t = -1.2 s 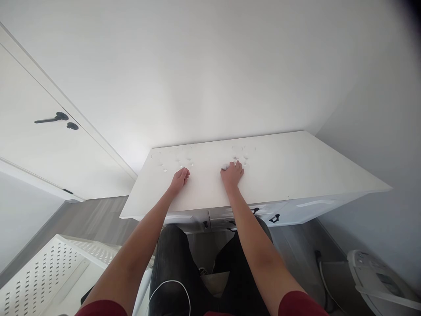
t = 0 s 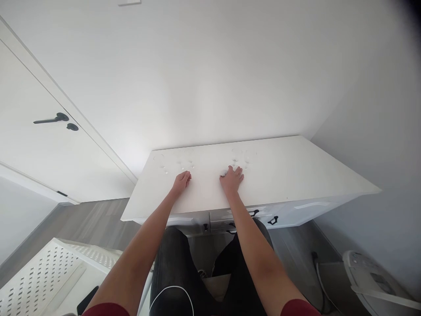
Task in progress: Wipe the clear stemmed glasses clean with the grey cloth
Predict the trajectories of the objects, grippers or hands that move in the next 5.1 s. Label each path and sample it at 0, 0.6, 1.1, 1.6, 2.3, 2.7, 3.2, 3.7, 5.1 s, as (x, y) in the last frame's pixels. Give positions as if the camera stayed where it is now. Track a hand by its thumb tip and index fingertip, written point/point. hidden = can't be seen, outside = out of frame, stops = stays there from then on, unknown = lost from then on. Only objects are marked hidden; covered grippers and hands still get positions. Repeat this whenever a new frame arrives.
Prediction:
grey cloth: (224, 175) (225, 174) (205, 176) (196, 166) (200, 182) (200, 179) (200, 176) (193, 180) (200, 179)
clear stemmed glass: (190, 162) (190, 162) (190, 162) (191, 163) (195, 174) (196, 175) (191, 174) (190, 180) (195, 179)
left hand: (189, 172)/(190, 180) (189, 172)/(190, 180) (189, 172)/(188, 181) (186, 171)/(188, 175) (184, 174)/(191, 177) (184, 175)/(185, 176) (186, 175)/(186, 174) (184, 177)/(187, 175) (193, 181)/(193, 177)
right hand: (224, 176)/(230, 168) (227, 175)/(232, 168) (208, 177)/(203, 162) (195, 168)/(192, 164) (199, 181)/(200, 166) unknown

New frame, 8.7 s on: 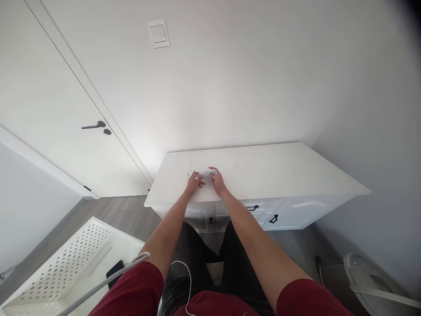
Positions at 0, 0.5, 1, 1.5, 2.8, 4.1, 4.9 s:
grey cloth: (209, 175) (208, 177) (207, 175) (207, 175) (215, 173) (210, 151) (216, 152)
clear stemmed glass: (205, 176) (204, 177) (203, 175) (204, 175) (211, 174) (210, 149) (214, 150)
left hand: (202, 175)/(202, 175) (202, 175)/(201, 176) (203, 177)/(201, 177) (205, 178)/(201, 173) (200, 177)/(204, 179) (210, 153)/(211, 159) (211, 153)/(212, 159)
right hand: (210, 174)/(209, 169) (209, 173)/(209, 170) (209, 174)/(209, 171) (209, 175)/(209, 171) (215, 172)/(215, 169) (212, 155)/(209, 151) (218, 149)/(216, 145)

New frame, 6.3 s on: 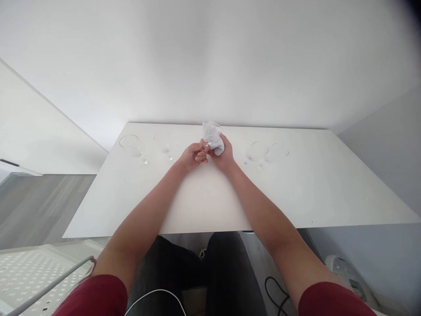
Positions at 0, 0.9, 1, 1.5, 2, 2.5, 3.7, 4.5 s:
grey cloth: (214, 138) (214, 136) (207, 137) (218, 136) (212, 137) (205, 139) (214, 138) (204, 141)
clear stemmed glass: (211, 135) (211, 135) (209, 133) (214, 135) (213, 132) (197, 131) (211, 131) (193, 134)
left hand: (207, 140)/(208, 153) (210, 142)/(209, 154) (209, 141)/(208, 153) (210, 141)/(211, 153) (210, 140)/(212, 152) (198, 134)/(203, 138) (204, 137)/(211, 134) (196, 134)/(191, 127)
right hand: (222, 129)/(213, 142) (214, 137)/(211, 128) (210, 138)/(209, 129) (224, 132)/(218, 128) unknown

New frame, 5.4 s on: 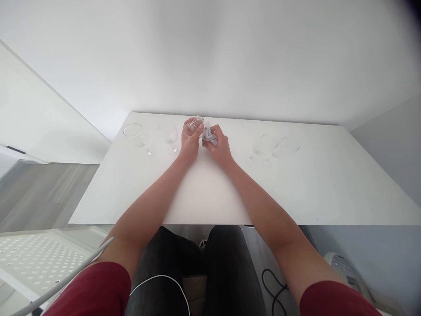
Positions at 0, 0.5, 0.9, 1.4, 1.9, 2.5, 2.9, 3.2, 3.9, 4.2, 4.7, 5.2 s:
grey cloth: (209, 136) (209, 137) (212, 136) (211, 134) (213, 137) (214, 137) (231, 125) (216, 128) (222, 135) (213, 135) (219, 134) (239, 125)
clear stemmed glass: (197, 126) (201, 125) (201, 125) (198, 128) (200, 126) (203, 126) (198, 126) (196, 126) (199, 129) (194, 129) (198, 125) (206, 133)
left hand: (202, 124)/(198, 120) (201, 124)/(200, 118) (202, 125)/(202, 119) (203, 125)/(200, 118) (204, 126)/(201, 118) (204, 127)/(204, 119) (201, 126)/(195, 119) (198, 123)/(194, 120) (201, 124)/(198, 123) (195, 122)/(194, 122) (196, 122)/(195, 121) (213, 130)/(205, 133)

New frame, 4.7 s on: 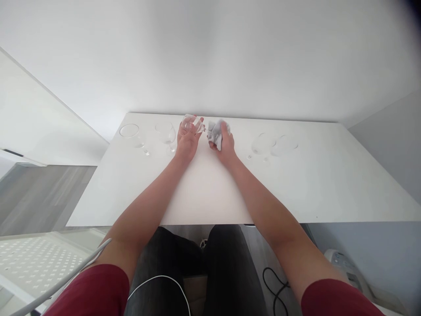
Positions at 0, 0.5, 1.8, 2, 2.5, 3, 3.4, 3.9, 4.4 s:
grey cloth: (217, 133) (236, 124) (209, 139) (208, 139) (210, 140) (214, 140) (223, 138) (224, 132) (229, 131)
clear stemmed glass: (195, 125) (204, 132) (215, 127) (205, 129) (203, 129) (227, 125) (238, 125) (249, 127) (260, 128)
left hand: (193, 121)/(193, 120) (211, 130)/(203, 132) (204, 125)/(197, 120) (204, 125)/(195, 117) (214, 130)/(200, 115) (207, 127)/(206, 122) (206, 127)/(210, 131) (207, 128)/(209, 135) (208, 128)/(210, 138)
right hand: (224, 119)/(214, 128) (248, 119)/(235, 113) (207, 141)/(212, 144) (203, 144)/(204, 134) (201, 139)/(205, 137) (213, 133)/(220, 128) (224, 134)/(234, 133) (222, 133)/(237, 125) (229, 134)/(232, 125)

